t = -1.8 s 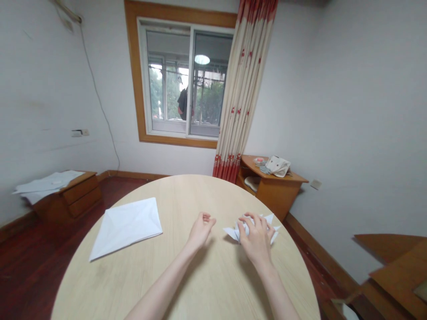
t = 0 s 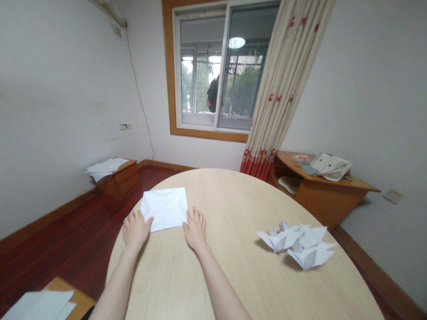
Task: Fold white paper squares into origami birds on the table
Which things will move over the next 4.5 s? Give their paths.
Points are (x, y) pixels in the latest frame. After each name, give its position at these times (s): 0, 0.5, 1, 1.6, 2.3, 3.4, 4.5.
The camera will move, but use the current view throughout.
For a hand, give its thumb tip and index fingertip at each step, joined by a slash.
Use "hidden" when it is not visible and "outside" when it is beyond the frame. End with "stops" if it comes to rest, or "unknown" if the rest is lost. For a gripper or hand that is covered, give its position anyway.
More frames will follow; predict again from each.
creased white paper square: (165, 208) (166, 206) (167, 204) (172, 200) (202, 216) (218, 291) (214, 294)
left hand: (149, 217)/(139, 211) (146, 215)/(147, 208) (143, 215)/(149, 206) (149, 208)/(152, 196) (176, 226)/(189, 220) (178, 292)/(188, 280) outside/(199, 292)
right hand: (186, 223)/(187, 211) (185, 224)/(185, 211) (182, 221)/(181, 210) (195, 215)/(194, 206) (226, 247)/(220, 227) outside/(249, 314) outside/(231, 304)

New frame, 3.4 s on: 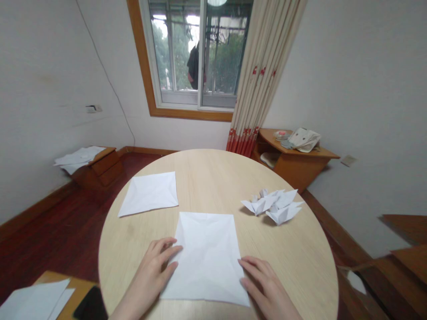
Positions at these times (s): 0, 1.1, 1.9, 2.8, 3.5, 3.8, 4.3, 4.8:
creased white paper square: (207, 252) (204, 256) (205, 256) (212, 247) (212, 241) (212, 244) (208, 243) (208, 243)
left hand: (174, 260)/(182, 249) (171, 317)/(192, 257) (160, 301)/(191, 273) (180, 254)/(190, 242) (187, 227)/(197, 217) (196, 241)/(207, 226) (204, 255)/(207, 232) (205, 259)/(209, 230)
right hand: (242, 277)/(236, 264) (233, 284)/(221, 260) outside/(223, 268) (248, 270)/(235, 250) (240, 233)/(231, 221) (232, 243)/(218, 227) (215, 256)/(208, 234) (211, 259)/(208, 234)

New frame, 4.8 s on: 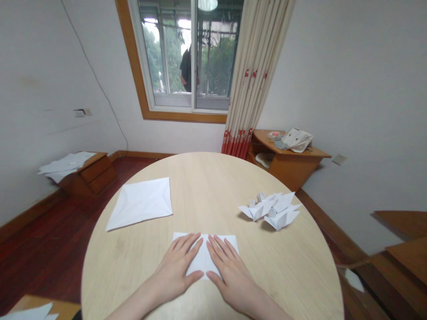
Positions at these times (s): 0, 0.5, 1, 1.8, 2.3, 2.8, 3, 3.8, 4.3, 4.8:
creased white paper square: (205, 254) (205, 256) (206, 255) (202, 255) (208, 254) (209, 249) (210, 250) (208, 241) (208, 243) (208, 264)
left hand: (202, 273)/(206, 240) (194, 283)/(199, 241) (182, 286)/(191, 239) (176, 280)/(185, 231) (185, 282)/(188, 224) (186, 271)/(187, 222) (185, 258)/(184, 221) (177, 244)/(176, 214) (180, 238)/(187, 235) (187, 256)/(195, 242)
right hand: (208, 272)/(205, 244) (218, 276)/(208, 245) (229, 280)/(224, 234) (236, 281)/(228, 233) (233, 269)/(231, 231) (232, 260)/(231, 228) (233, 255)/(231, 229) (241, 245)/(238, 241) (245, 253)/(241, 258) (230, 265)/(225, 266)

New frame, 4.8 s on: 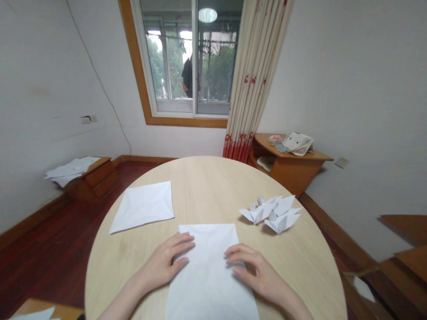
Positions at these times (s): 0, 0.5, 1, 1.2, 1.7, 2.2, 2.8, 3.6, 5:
creased white paper square: (209, 268) (209, 267) (210, 263) (208, 262) (210, 259) (210, 259) (211, 256) (212, 263) (213, 253)
left hand: (189, 259)/(196, 246) (189, 261)/(196, 245) (186, 264)/(201, 251) (190, 271)/(206, 252) (198, 299)/(208, 257) (192, 318)/(207, 258) (189, 292)/(200, 274) (186, 276)/(195, 278) (200, 248)/(202, 231)
right hand: (231, 268)/(226, 269) (228, 273)/(218, 268) (218, 293)/(210, 259) (216, 301)/(207, 258) (216, 294)/(210, 254) (219, 306)/(211, 255) outside/(214, 267) outside/(216, 282) (228, 236)/(223, 233)

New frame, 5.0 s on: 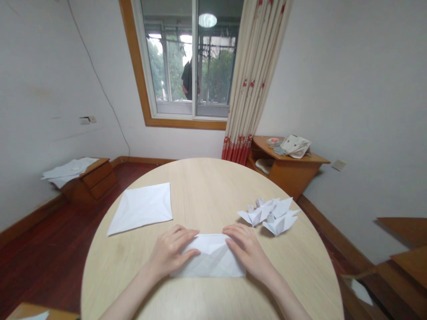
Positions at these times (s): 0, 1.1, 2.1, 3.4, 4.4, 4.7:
creased white paper square: (211, 255) (207, 247) (207, 245) (209, 245) (206, 246) (204, 248)
left hand: (198, 250)/(200, 233) (201, 255)/(205, 236) (203, 263)/(206, 234) (185, 268)/(193, 231) (185, 257)/(195, 228) (192, 246)/(196, 228)
right hand: (226, 238)/(221, 235) (209, 259)/(206, 237) (217, 256)/(208, 237) (237, 259)/(226, 230) (231, 257)/(223, 225) (223, 249)/(218, 225)

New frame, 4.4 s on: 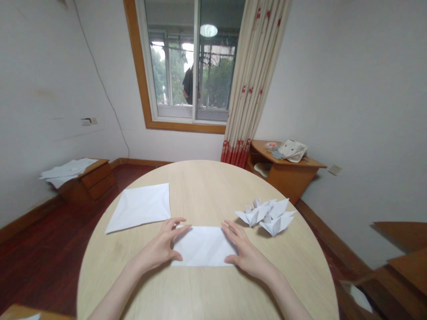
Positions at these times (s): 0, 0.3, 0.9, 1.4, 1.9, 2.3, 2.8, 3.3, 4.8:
creased white paper square: (204, 246) (202, 247) (204, 248) (204, 244) (208, 249) (205, 244) (209, 253) (210, 254) (210, 241)
left hand: (183, 257)/(193, 227) (189, 245)/(194, 227) (186, 243)/(188, 220) (168, 220)/(187, 220) (188, 249)/(197, 244) (181, 242)/(189, 238) (180, 244)/(195, 241) (193, 275)/(202, 247) (189, 247)/(193, 250)
right hand: (229, 258)/(221, 225) (220, 249)/(216, 225) (221, 236)/(213, 228) (225, 238)/(217, 237) (230, 246)/(221, 246) (233, 247)/(224, 247) (238, 248)/(229, 250) (226, 269)/(215, 256) (229, 269)/(222, 269)

